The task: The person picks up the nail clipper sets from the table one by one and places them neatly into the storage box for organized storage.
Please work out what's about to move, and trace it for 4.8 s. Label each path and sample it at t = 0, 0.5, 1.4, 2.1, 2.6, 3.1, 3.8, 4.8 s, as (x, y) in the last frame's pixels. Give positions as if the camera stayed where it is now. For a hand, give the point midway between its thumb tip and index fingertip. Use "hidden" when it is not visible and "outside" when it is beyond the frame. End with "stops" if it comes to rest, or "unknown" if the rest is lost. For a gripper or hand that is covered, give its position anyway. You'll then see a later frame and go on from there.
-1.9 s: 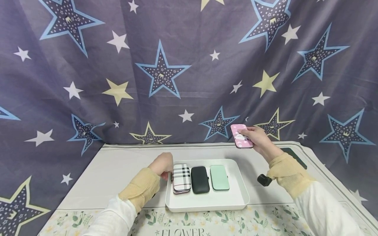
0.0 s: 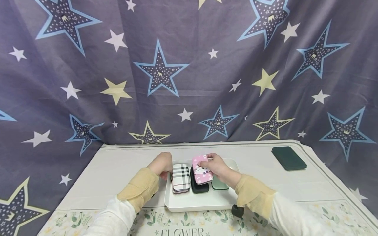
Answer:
right hand: (197, 161) (195, 165) (195, 166) (196, 169) (199, 166) (200, 151) (214, 124) (263, 110)

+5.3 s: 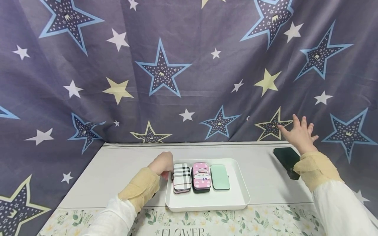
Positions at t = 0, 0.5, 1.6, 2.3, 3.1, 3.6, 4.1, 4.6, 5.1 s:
dark green nail clipper case: (287, 158) (287, 158) (288, 159) (288, 158) (288, 157) (287, 157) (285, 151) (281, 142) (275, 133)
right hand: (281, 119) (289, 139) (290, 156) (291, 155) (290, 154) (290, 153) (288, 148) (283, 139) (276, 130)

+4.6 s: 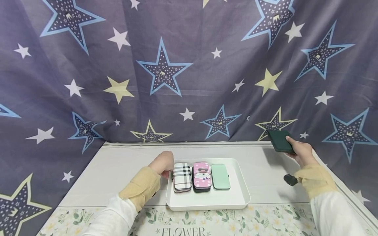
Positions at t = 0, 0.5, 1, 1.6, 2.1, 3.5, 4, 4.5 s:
dark green nail clipper case: (282, 142) (276, 133) (268, 127) (255, 128) (246, 137) (226, 168) (224, 171) (223, 173)
right hand: (284, 139) (276, 130) (268, 124) (254, 124) (245, 133) (226, 162) (224, 165) (223, 167)

